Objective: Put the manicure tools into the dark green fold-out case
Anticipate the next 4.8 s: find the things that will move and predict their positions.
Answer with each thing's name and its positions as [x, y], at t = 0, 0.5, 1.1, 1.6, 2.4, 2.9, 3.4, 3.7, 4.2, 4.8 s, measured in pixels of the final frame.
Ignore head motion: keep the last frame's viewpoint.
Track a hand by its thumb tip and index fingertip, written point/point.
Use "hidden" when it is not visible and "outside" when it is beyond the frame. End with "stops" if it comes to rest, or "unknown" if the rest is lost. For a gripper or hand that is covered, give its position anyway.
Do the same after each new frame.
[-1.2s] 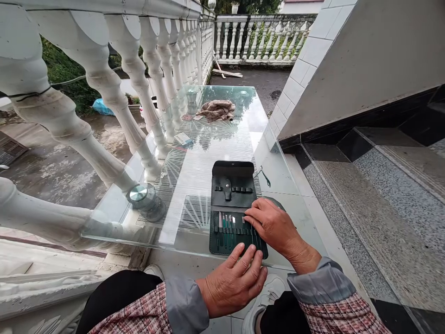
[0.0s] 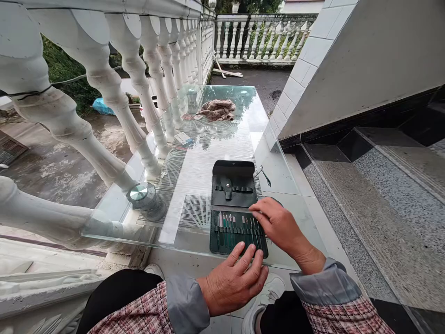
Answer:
slim green-handled manicure tool: hidden hidden [282, 214] [278, 216] hidden hidden hidden hidden [278, 254] [283, 275]
left hand: [257, 287]/[268, 271] [256, 287]/[268, 271] [256, 292]/[269, 276] [260, 299]/[274, 283] [266, 308]/[280, 290] [268, 313]/[282, 294] [269, 315]/[283, 297] [270, 319]/[285, 302] [271, 324]/[284, 307] [271, 322]/[283, 303]
right hand: [258, 210]/[251, 211] [277, 198]/[276, 190] [279, 212]/[280, 214] [279, 213]/[280, 216] [283, 216]/[280, 218] [280, 218]/[279, 220] [282, 221]/[278, 223] [279, 224]/[276, 225] [278, 245]/[273, 230] [282, 270]/[277, 253]

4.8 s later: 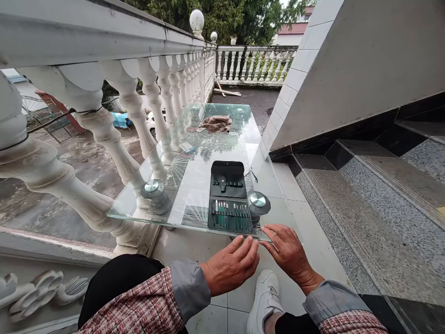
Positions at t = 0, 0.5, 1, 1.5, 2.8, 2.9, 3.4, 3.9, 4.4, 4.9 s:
slim green-handled manicure tool: [262, 240] [257, 239] [264, 213] [228, 202] [239, 194] [238, 199] [236, 200] [234, 202] [232, 205] [230, 210]
slim steel-tipped manicure tool: hidden hidden [264, 214] [226, 204] [213, 201] [216, 199] [217, 201] stops
left hand: [251, 268]/[260, 256] [252, 275]/[258, 264] [248, 256]/[252, 241] [232, 208]/[229, 220] [214, 198]/[218, 205] [215, 200]/[219, 207] [216, 202]/[221, 210] stops
right hand: [263, 240]/[260, 229] [266, 241]/[260, 240] [267, 215]/[266, 215] [228, 198]/[224, 201] [242, 185]/[241, 185] [238, 188]/[239, 186] [236, 190]/[237, 190] [233, 190]/[235, 189] [232, 192]/[229, 193] [232, 199]/[229, 202]

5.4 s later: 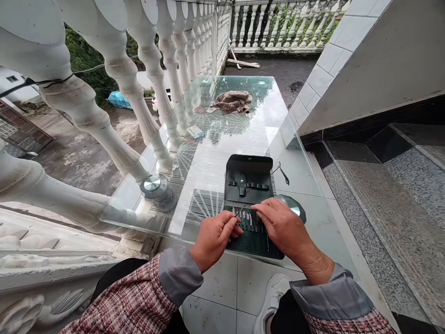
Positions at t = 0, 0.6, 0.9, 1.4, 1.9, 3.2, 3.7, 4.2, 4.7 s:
slim steel-tipped manicure tool: [235, 217] [237, 217] [247, 220] [264, 209] [259, 216] [255, 220] stops
left hand: [236, 219]/[241, 225] [240, 223]/[243, 232] [241, 226]/[245, 233] [244, 232]/[248, 234] [248, 242]/[249, 244] [249, 254]/[252, 248] [250, 256]/[261, 248] stops
right hand: [260, 212]/[251, 210] [244, 218]/[240, 222] [252, 209]/[252, 218] [265, 201]/[264, 200] [260, 205]/[258, 196] [257, 210]/[254, 214] [256, 213]/[256, 219] [256, 213]/[257, 221] [260, 212]/[259, 218]

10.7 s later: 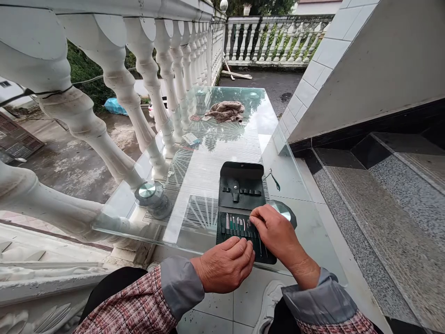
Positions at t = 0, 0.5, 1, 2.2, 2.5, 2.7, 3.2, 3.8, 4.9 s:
dark green fold-out case: [243, 212] [243, 212] [243, 212] [231, 205] [229, 206] [228, 206] [227, 205] [229, 209] [222, 221]
slim metal manicure pick: hidden hidden [260, 239] [250, 231] [247, 234] [247, 233] [247, 233] hidden hidden
slim green-handled manicure tool: hidden hidden [247, 234] [236, 227] [233, 229] [233, 228] hidden hidden hidden
slim steel-tipped manicure tool: [249, 230] [247, 232] [253, 236] [243, 228] [240, 231] [240, 230] [239, 228] hidden hidden
green-handled cuticle nippers: [274, 179] [274, 179] [274, 179] [274, 179] [274, 179] [269, 178] [272, 178] [248, 202] [234, 205]
left hand: [247, 270]/[256, 255] [247, 269]/[256, 255] [249, 269]/[254, 252] [243, 260]/[249, 244] [240, 260]/[245, 245] [241, 259]/[245, 244] [244, 253]/[243, 237] [238, 236]/[239, 216] [238, 239]/[235, 227]
right hand: [253, 217]/[253, 223] [250, 219]/[251, 225] [267, 208]/[261, 207] [264, 182]/[260, 182] [266, 182]/[269, 178] [266, 183]/[271, 178] [267, 182]/[274, 173] [249, 210]/[247, 203] [246, 207]/[243, 203]

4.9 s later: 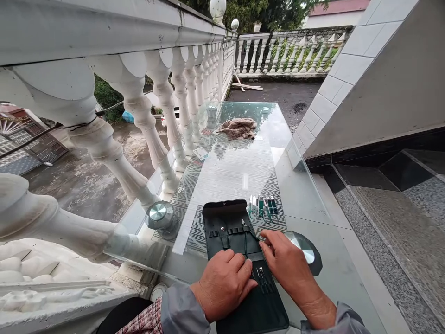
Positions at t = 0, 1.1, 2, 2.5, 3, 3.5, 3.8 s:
dark green fold-out case: [238, 261] [238, 263] [236, 263] [236, 265] [236, 270] stops
green and silver nail clipper: [273, 205] [273, 205] [273, 205] [273, 205] [273, 205] [264, 208] [259, 202]
left hand: [256, 284]/[252, 267] [253, 278]/[253, 260] [252, 281]/[252, 261] [252, 287]/[251, 263] [253, 293]/[251, 269] stops
right hand: [264, 241]/[260, 236] [264, 244]/[261, 239] [285, 220]/[279, 213] [261, 210]/[256, 202] [260, 213]/[262, 215] [262, 212]/[264, 208] [259, 204]/[261, 200]

